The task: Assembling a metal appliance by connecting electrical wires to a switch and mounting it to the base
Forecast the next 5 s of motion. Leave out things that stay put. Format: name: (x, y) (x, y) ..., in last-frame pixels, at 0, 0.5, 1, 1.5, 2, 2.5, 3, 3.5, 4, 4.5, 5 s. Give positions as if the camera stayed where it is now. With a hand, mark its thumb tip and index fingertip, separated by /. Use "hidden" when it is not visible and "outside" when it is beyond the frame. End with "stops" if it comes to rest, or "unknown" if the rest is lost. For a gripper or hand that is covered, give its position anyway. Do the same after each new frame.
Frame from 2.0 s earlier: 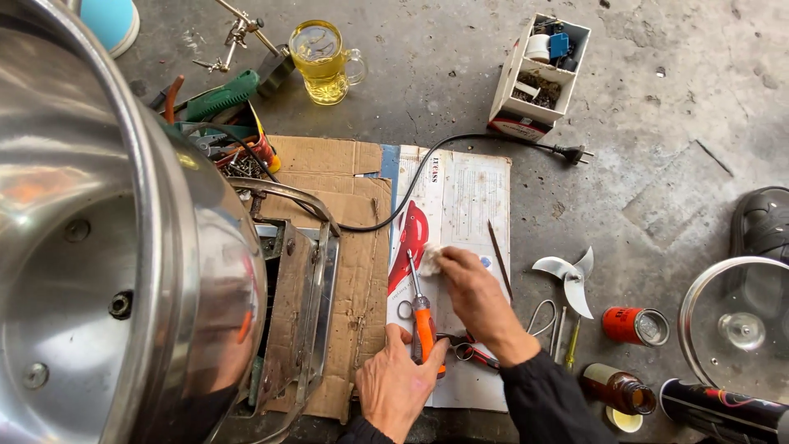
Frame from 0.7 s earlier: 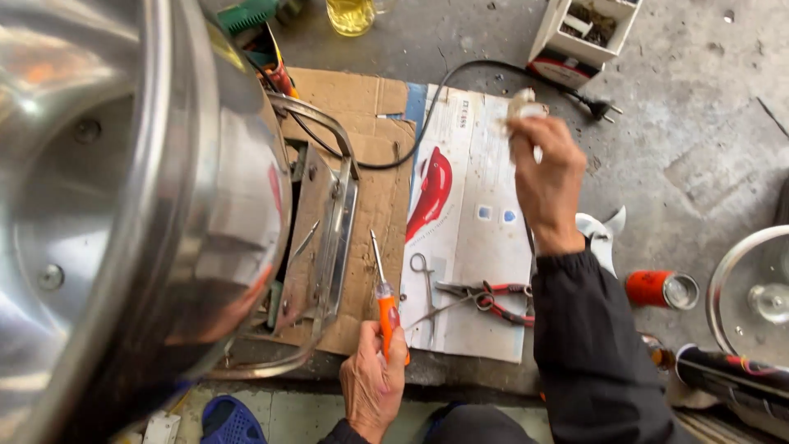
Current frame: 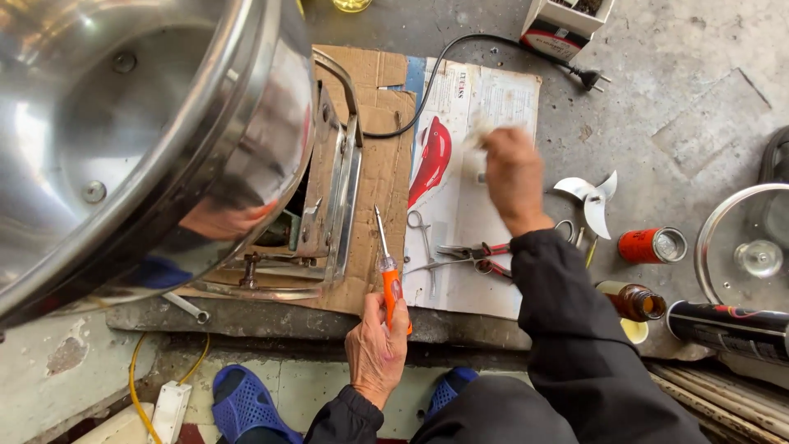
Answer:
orange-handled screwdriver: (390, 279) (382, 280) (381, 278) (433, 247) (451, 230) (438, 230) stops
small white tissue wad: hidden hidden hidden hidden hidden hidden (448, 295) (462, 293) (473, 303) (457, 291) (469, 292)
small black washer: hidden hidden hidden (497, 265) (538, 264) (505, 235) (484, 212) stops
left hand: (401, 305)/(392, 305) (393, 307)/(383, 310) (395, 305)/(386, 309) (443, 274)/(425, 282) (451, 248)/(426, 242) (454, 287)/(452, 273) (438, 292)/(437, 280) (449, 290)/(459, 285) (470, 305)/(480, 293) (450, 292)/(462, 287) (462, 298)/(474, 295)
right hand: (489, 148)/(481, 140) (456, 206)/(454, 178) (416, 265)/(417, 257) (522, 274)/(515, 265) (555, 275)/(549, 258) (518, 238)/(513, 228) (542, 237)/(533, 223) (468, 311)/(468, 286) (471, 311)/(474, 289) (456, 317)/(460, 295) (468, 313)/(469, 291)

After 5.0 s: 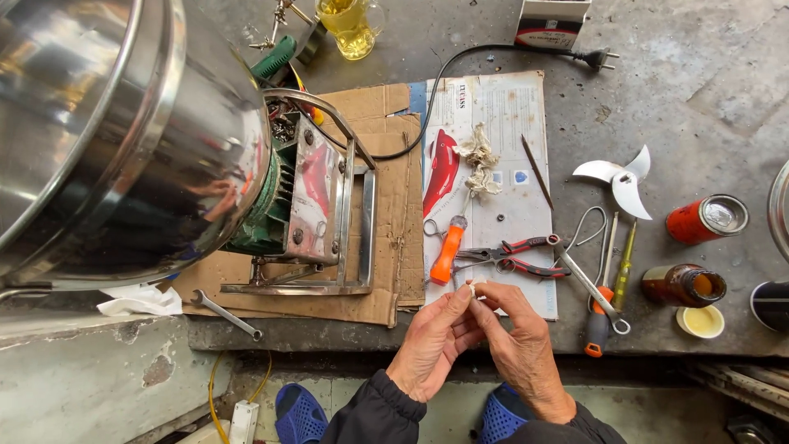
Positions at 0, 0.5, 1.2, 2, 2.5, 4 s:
small white tissue wad: (472, 291) (456, 291) (457, 286) (436, 291) (430, 303) hidden
left hand: (462, 296)/(481, 295) (450, 289)/(459, 284) (453, 299)/(468, 293) (440, 290)/(448, 291) (425, 297)/(442, 297) (231, 360)/(260, 346)
right hand: (473, 311)/(472, 289) (464, 319)/(464, 292) (468, 315)/(461, 285) (468, 320)/(476, 273) (469, 311)/(475, 262) outside

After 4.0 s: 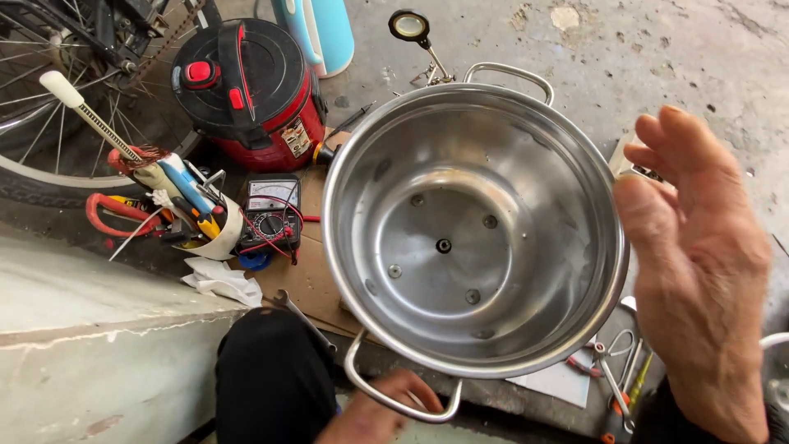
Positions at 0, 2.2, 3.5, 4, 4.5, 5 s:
black headlamp with orange rim: (323, 153) (323, 153) (252, 156) (332, 93) (439, 142) (461, 129)
left hand: (406, 415)/(431, 410) (341, 202)/(344, 201) (231, 142)/(250, 120) (363, 173)/(350, 15) (486, 170)/(475, 74) (500, 128)/(497, 53)
right hand: (628, 191)/(671, 114) (657, 261)/(651, 246) (715, 324)/(705, 306) (712, 370)/(685, 335) (669, 318)/(656, 288) (712, 324)/(677, 293)

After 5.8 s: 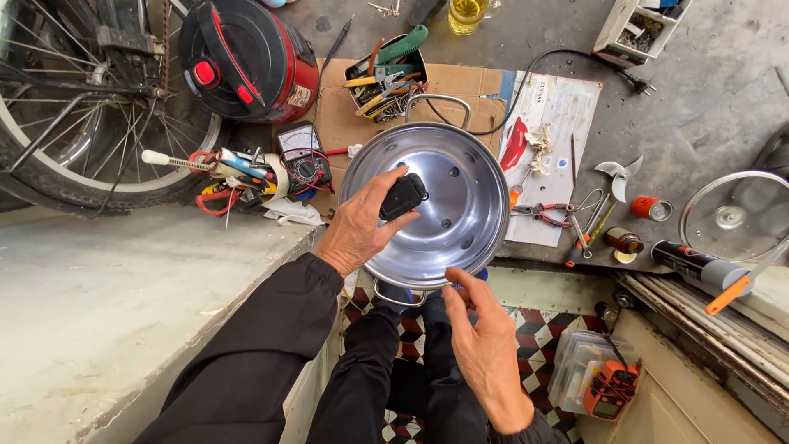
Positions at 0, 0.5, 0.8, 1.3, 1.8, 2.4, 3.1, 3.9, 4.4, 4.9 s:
orange-handled screwdriver: (515, 192) (515, 192) (515, 192) (515, 192) (515, 192) (515, 192) (515, 192) (515, 192) (526, 186) (604, 146)
black headlamp with orange rim: (402, 197) (400, 198) (400, 197) (401, 197) (401, 197) (401, 195) (406, 189) (393, 192) (367, 213) (374, 227)
left hand: (413, 218)/(404, 167) (409, 219)/(399, 169) (409, 218)/(397, 168) (412, 217)/(402, 169) (413, 215)/(401, 166) (415, 215)/(399, 164) (419, 205)/(399, 160) (413, 215)/(392, 172) (405, 242)/(373, 188) (412, 260)/(376, 239)
right hand: (446, 297)/(447, 273) (439, 277)/(442, 257) (440, 276)/(441, 255) (441, 273)/(442, 252) (444, 272)/(443, 254) (446, 272)/(443, 254) (447, 266)/(444, 249) (535, 249)/(533, 235) (510, 235)/(505, 230) (596, 220)/(602, 205)

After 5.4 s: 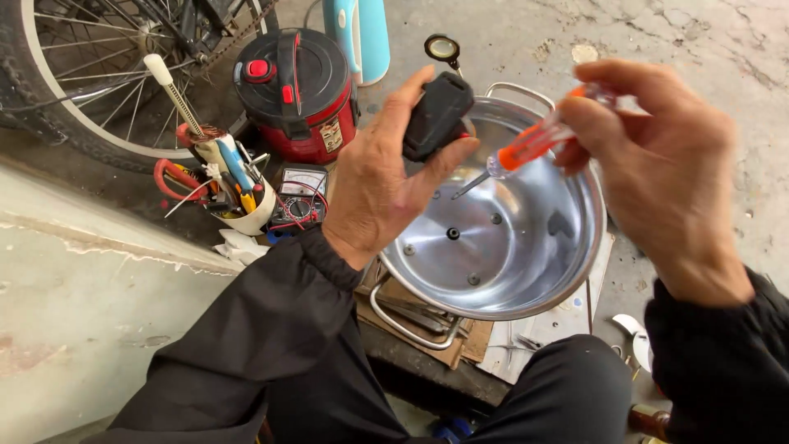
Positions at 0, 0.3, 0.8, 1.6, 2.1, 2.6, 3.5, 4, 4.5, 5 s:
orange-handled screwdriver: (528, 146) (482, 148) (479, 145) (456, 147) (448, 150) (523, 242) (512, 278) (508, 274) (496, 278) (492, 256)
black headlamp with orange rim: (438, 116) (433, 132) (430, 126) (387, 123) (376, 126) (436, 177) (448, 186) (446, 183) (444, 177) (437, 177)
left hand: (473, 150)/(429, 73) (467, 156)/(423, 95) (464, 153)/(421, 92) (407, 138)/(375, 92) (395, 139)/(360, 92) (466, 225)/(431, 137) (478, 225)/(442, 150) (475, 220)/(438, 147) (475, 215)/(439, 140) (471, 215)/(431, 135)
right hand: (576, 116)/(589, 72) (490, 126)/(497, 92) (482, 129)/(489, 99) (440, 153)/(468, 134) (473, 157)/(436, 130) (567, 234)/(573, 218) (532, 294)/(562, 278) (517, 297)/(563, 303) (556, 344)/(527, 330) (536, 327)/(496, 292)

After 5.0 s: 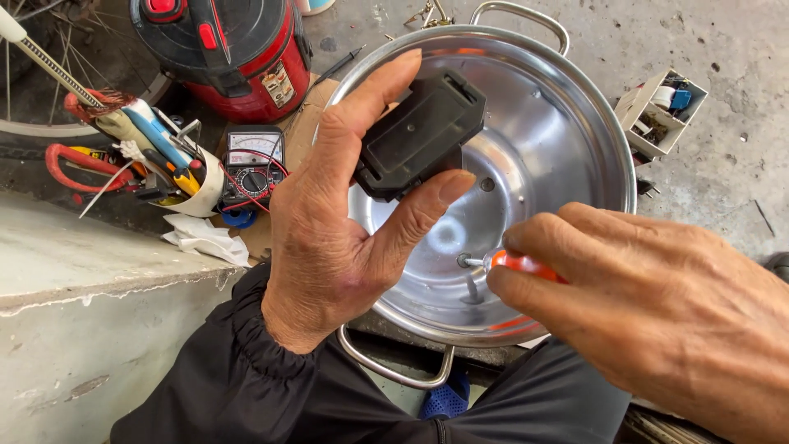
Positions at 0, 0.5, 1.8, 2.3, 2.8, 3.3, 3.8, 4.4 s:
orange-handled screwdriver: (512, 263) hidden (602, 429) hidden hidden hidden hidden hidden
black headlamp with orange rim: (419, 136) (455, 163) (525, 192) (548, 194) (559, 196) (583, 219) (575, 219) (581, 195)
steel pot grinder with motor base: (481, 191) (481, 191) (481, 191) (481, 191) (454, 223) (488, 230) (480, 231) (473, 193)
left hand: (470, 191)/(405, 66) (480, 237)/(476, 95) (513, 284)/(470, 39) (207, 229)/(237, 178) (234, 223)/(262, 165) (341, 207)/(345, 89) (332, 210)/(350, 104) (340, 192)/(348, 86)
right hand: (550, 319)/(500, 281) (728, 301)/(744, 254) (484, 260)/(543, 119) (491, 246)/(594, 148) (501, 254)/(601, 146) (525, 261)/(638, 169) (519, 257)/(630, 181) (526, 236)/(620, 152)

